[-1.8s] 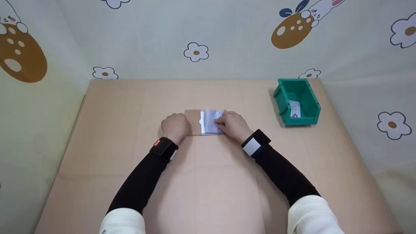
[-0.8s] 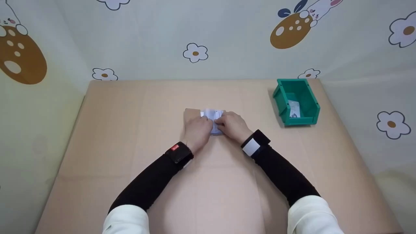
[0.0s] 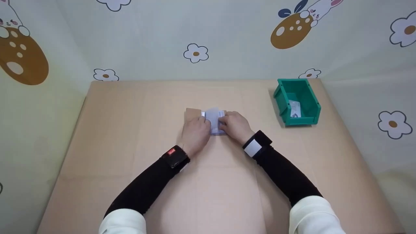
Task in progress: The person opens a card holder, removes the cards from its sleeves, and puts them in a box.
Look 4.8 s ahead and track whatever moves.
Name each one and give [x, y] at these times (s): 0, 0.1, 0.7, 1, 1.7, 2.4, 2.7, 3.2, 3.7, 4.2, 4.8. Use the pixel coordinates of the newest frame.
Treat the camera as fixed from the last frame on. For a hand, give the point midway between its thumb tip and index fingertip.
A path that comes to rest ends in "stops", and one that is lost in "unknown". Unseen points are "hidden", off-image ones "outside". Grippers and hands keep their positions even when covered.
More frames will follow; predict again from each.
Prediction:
left hand: [203, 129] [202, 130] [191, 131] [187, 130] [185, 132] [184, 130] [184, 130] [184, 130] [184, 130] [184, 131] [190, 126]

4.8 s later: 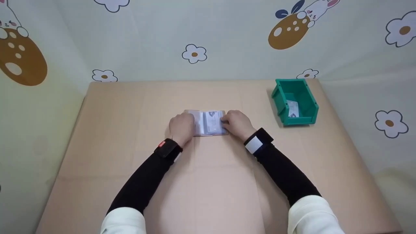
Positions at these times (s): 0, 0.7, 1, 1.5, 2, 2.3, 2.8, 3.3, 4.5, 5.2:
white printed card: [214, 122] [214, 122] [213, 122] [213, 122] [213, 122] [212, 122] [211, 122] [205, 122] [201, 111] [202, 110]
left hand: [188, 126] [201, 126] [199, 128] [202, 129] [202, 129] [202, 129] [200, 130] [192, 130] [187, 121] [188, 120]
right hand: [220, 125] [219, 125] [219, 126] [219, 126] [219, 126] [219, 125] [219, 125] [219, 125] [219, 125] [220, 116]

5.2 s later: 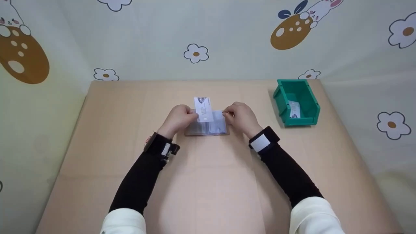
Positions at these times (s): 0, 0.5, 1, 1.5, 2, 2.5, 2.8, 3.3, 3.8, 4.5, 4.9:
white printed card: [203, 110] [209, 111] [210, 112] [214, 109] [246, 100] [280, 93] [293, 93] [300, 97] [296, 111] stops
left hand: [189, 120] [195, 120] [196, 122] [198, 122] [184, 128] [184, 129] stops
right hand: [221, 116] [215, 118] [217, 118] [221, 115] [251, 106] [285, 99] [298, 100] [306, 103] [306, 101] [271, 101] [251, 108]

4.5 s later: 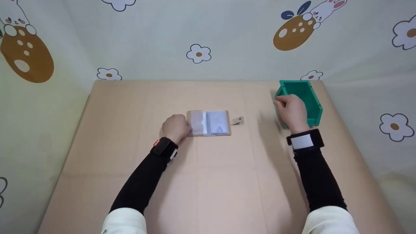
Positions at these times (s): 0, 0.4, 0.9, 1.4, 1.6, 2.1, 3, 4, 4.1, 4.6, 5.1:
left hand: [183, 131] [183, 131] [184, 131] [183, 131] [184, 131] [184, 131] [184, 131] [192, 125] [198, 128] [205, 129] [204, 130]
right hand: [273, 102] [252, 109] [233, 119] [225, 125] [224, 126] [223, 128] [216, 130] [211, 127] [211, 127] [214, 131] [216, 129]

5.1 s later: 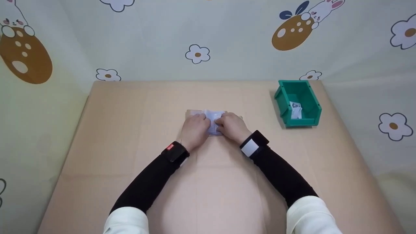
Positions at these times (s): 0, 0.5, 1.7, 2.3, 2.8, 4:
left hand: [204, 130] [201, 130] [186, 133] [185, 134] [185, 134] [184, 131]
right hand: [215, 129] [214, 127] [214, 128] [214, 127] [214, 127] [222, 122]

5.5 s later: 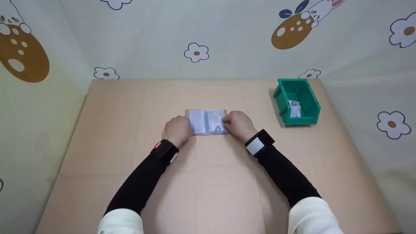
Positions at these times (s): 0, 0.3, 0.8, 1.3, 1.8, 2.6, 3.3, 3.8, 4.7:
white printed card: [216, 121] [216, 121] [216, 121] [216, 122] [215, 122] [215, 122] [212, 122] [209, 121] [202, 111]
left hand: [184, 130] [190, 127] [201, 127] [203, 129] [204, 129] [205, 129] [200, 129] [196, 129] [188, 120]

